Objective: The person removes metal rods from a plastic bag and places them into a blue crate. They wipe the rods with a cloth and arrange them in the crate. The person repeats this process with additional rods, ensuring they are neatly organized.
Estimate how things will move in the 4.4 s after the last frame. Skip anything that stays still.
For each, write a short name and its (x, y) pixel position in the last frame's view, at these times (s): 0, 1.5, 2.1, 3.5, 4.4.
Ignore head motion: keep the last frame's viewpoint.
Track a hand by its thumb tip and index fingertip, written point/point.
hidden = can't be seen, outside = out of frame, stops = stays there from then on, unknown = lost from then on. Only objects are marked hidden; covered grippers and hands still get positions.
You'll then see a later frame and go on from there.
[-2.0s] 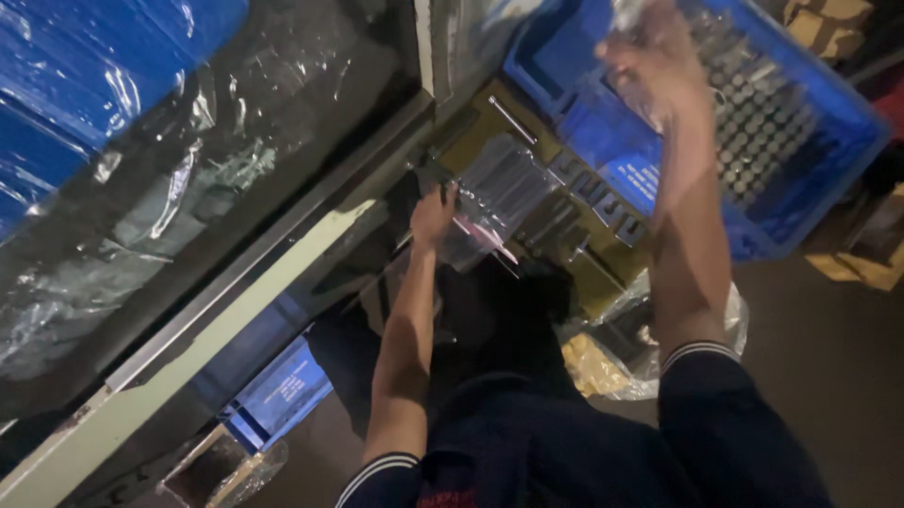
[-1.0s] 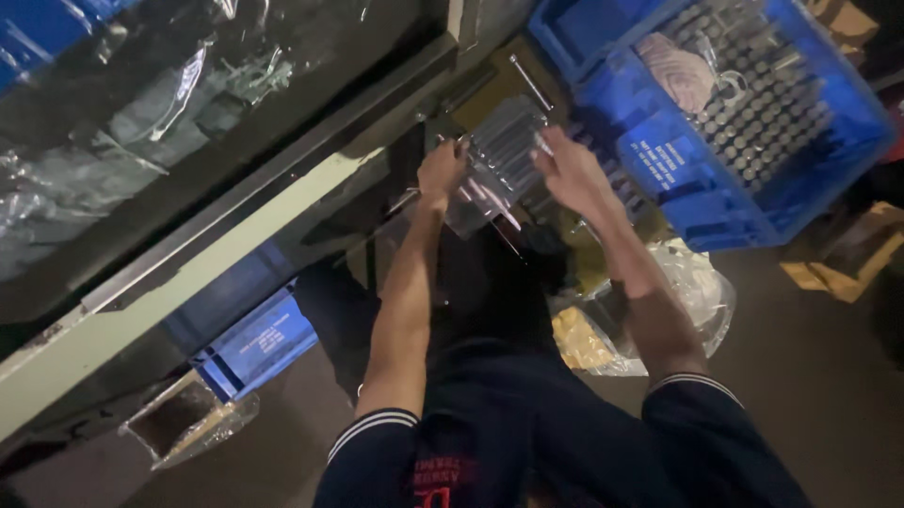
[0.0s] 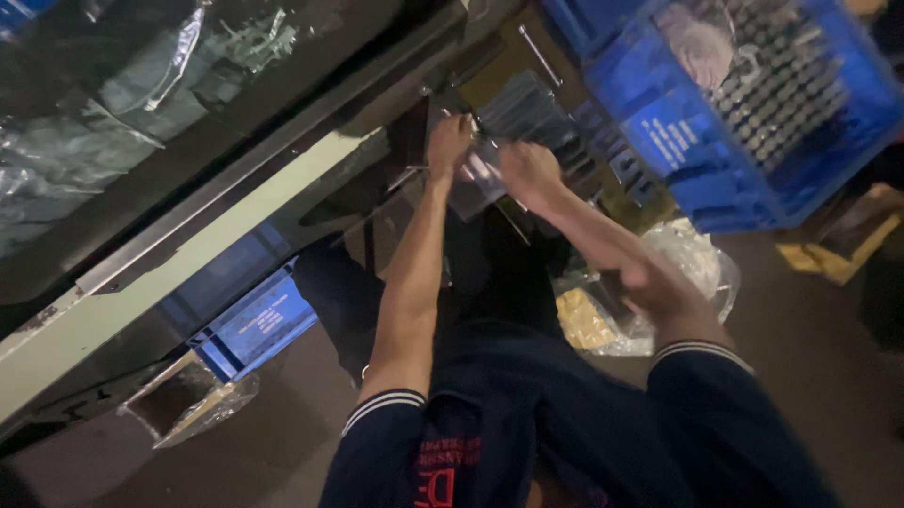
clear plastic bag: (506, 138) (503, 147) (496, 147) (526, 144) (526, 175)
bundle of metal rods: (525, 119) (525, 119) (525, 119) (570, 125) (562, 154)
left hand: (471, 116)/(468, 123) (486, 135)/(468, 88) (495, 122)/(474, 92) (581, 131)/(580, 132) (563, 159)/(555, 157)

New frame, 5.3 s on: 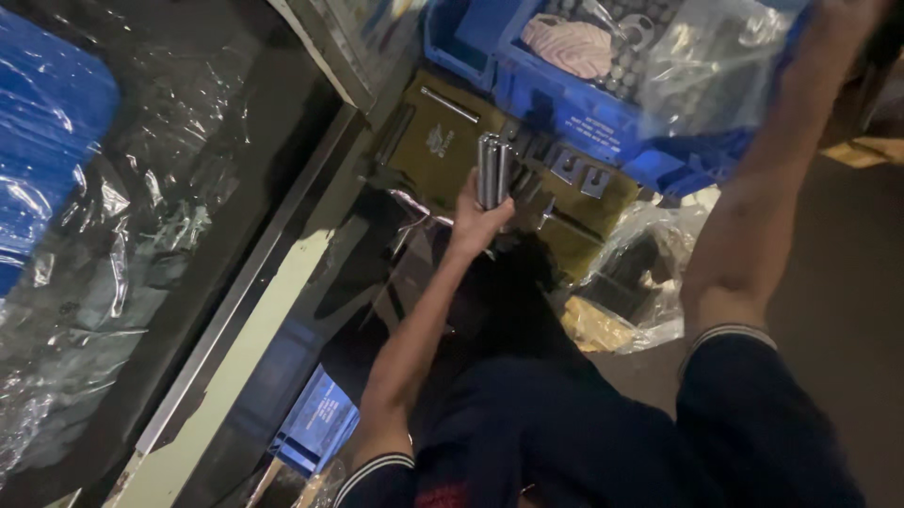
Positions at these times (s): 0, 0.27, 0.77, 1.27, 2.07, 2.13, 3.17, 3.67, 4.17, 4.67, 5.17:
clear plastic bag: (713, 71) (692, 114) stops
bundle of metal rods: (492, 169) (483, 164) (475, 166) (440, 160) (393, 138) stops
left hand: (511, 204)/(497, 174) (498, 194)/(474, 156) (489, 194)/(482, 173) (431, 185)/(415, 171) (380, 170)/(374, 157) (383, 168)/(374, 157) (403, 161)/(374, 157) (403, 158)/(369, 153) (400, 168)/(362, 159) stops
right hand: outside (558, 144)/(560, 104) (461, 182)/(469, 158) (449, 143)/(450, 138) (418, 129)/(416, 129) (420, 133)/(418, 134) (412, 120)/(406, 91) (410, 127)/(402, 95) (400, 136)/(397, 98) (406, 130)/(402, 95) (410, 130)/(406, 91)

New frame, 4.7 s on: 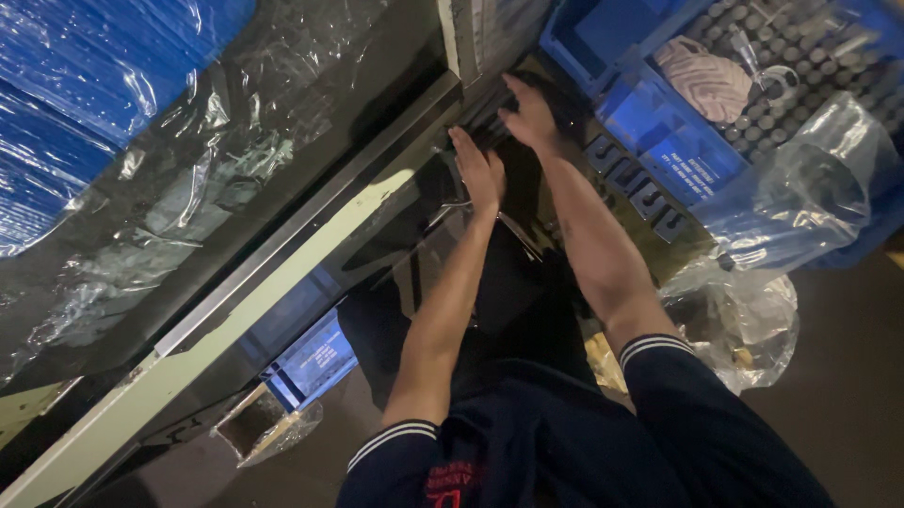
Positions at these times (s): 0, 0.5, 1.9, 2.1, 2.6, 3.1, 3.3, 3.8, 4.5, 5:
clear plastic bag: (805, 188) (805, 188) (805, 188) (805, 188) (805, 188) (848, 183) (811, 192) (619, 288) (655, 207) (607, 306)
left hand: (491, 151)/(457, 129) (486, 153)/(452, 128) (484, 155)/(452, 133) (479, 160)/(453, 135) (447, 257)/(452, 254) (466, 258)/(473, 254) (505, 225)/(515, 219) (583, 164)/(558, 181) (562, 227)/(578, 205) (537, 188)/(555, 179)
right hand: (500, 113)/(507, 76) (503, 114)/(510, 73) (504, 108)/(505, 76) (521, 108)/(536, 69) (881, 225)/outside outside (894, 198)/outside (641, 278)/(649, 212) (700, 202)/(670, 199) (696, 245)/(657, 237)

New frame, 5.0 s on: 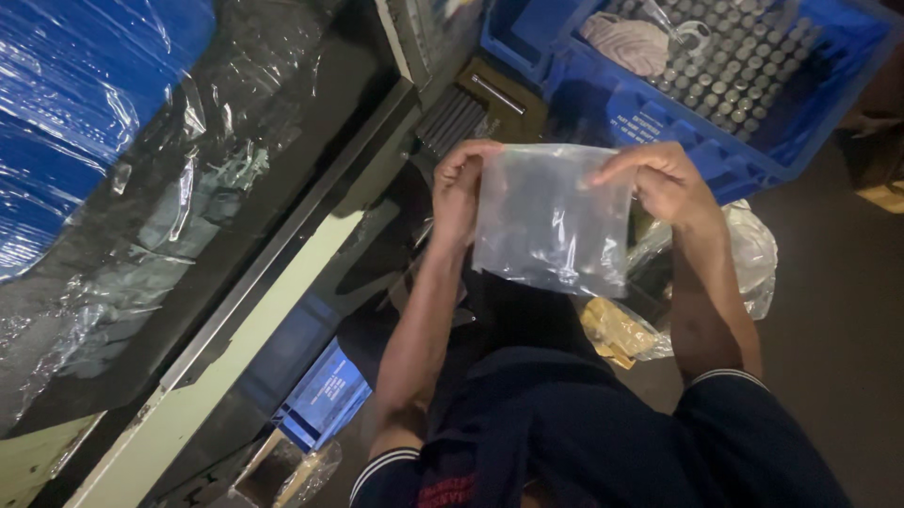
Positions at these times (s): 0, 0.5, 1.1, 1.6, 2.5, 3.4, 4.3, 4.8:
clear plastic bag: (551, 219) (564, 182) (810, 47) (784, 28) outside stops
pink striped cloth: (626, 42) (626, 42) (626, 42) (626, 42) hidden (471, 160) (446, 157) (499, 105)
left hand: (484, 148)/(499, 137) (497, 181)/(501, 178) (471, 256)/(473, 256) (450, 274)/(454, 274) (457, 277)/(458, 273) (452, 171)/(473, 153) (425, 165)/(452, 136) (477, 134)/(509, 109)
right hand: (638, 176)/(600, 174) (583, 208)/(578, 174) (846, 50)/(839, 57) (760, 41)/(796, 17) unknown

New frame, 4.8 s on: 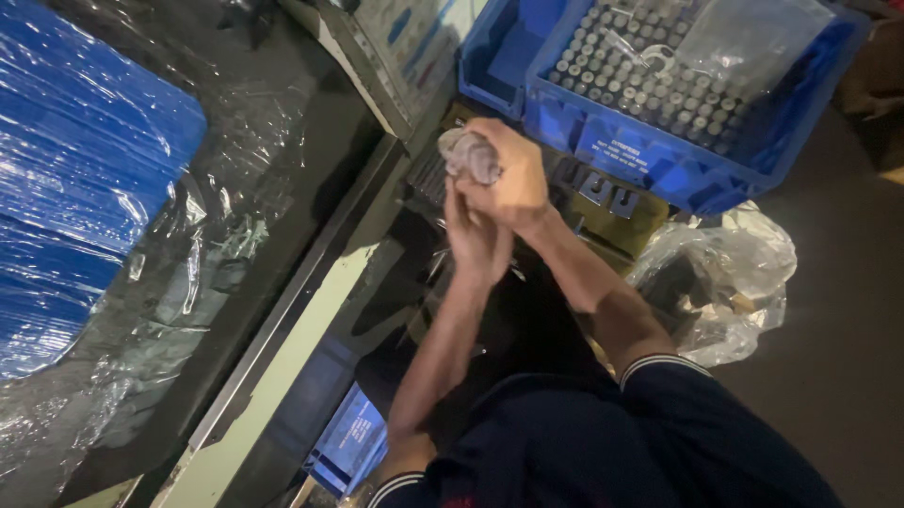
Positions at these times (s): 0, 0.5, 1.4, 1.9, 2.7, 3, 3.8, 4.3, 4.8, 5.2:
pink striped cloth: (469, 155) (578, 66) (624, 73) (593, 80) stops
sliding machine door with plastic-covered blue window: (148, 233) (110, 227) (67, 267) outside outside outside stops
left hand: (450, 186)/(478, 158) (272, 20)/(206, 3) (193, 51)/(179, 7) (34, 266)/outside outside (59, 254)/(20, 261) (103, 260)/(46, 260) (154, 265)/(82, 270) (60, 209)/(85, 210) (45, 204)/(68, 207)
right hand: (459, 180)/(467, 134) (564, 72)/(582, 43) (572, 42)/(586, 52) (373, 24)/outside (383, 21)/outside (387, 9)/outside (367, 1)/outside outside outside (409, 6)/outside

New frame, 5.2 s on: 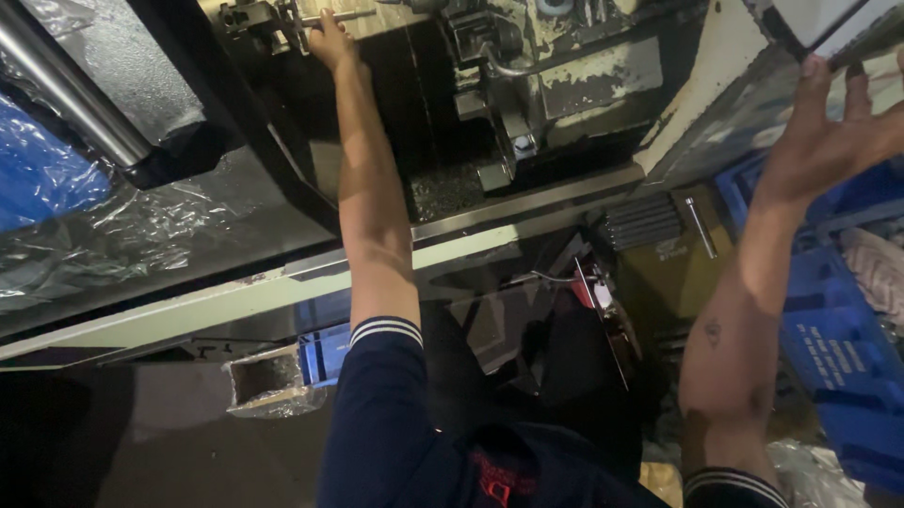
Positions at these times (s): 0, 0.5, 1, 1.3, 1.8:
T-shaped metal part: (331, 18) (467, 144) (634, 329) (670, 368) (701, 391)
T-shaped metal part: hidden hidden (725, 383) (735, 378) (709, 339)
left hand: (319, 1)/(332, 16) (472, 140)/(478, 156) (643, 344)/(650, 348) (680, 381)/(680, 393) (692, 391)/(714, 381)
right hand: (809, 89)/(895, 66) (813, 195)/(832, 178) (717, 401)/(717, 372) (732, 392)/(733, 366) (712, 368)/(709, 325)

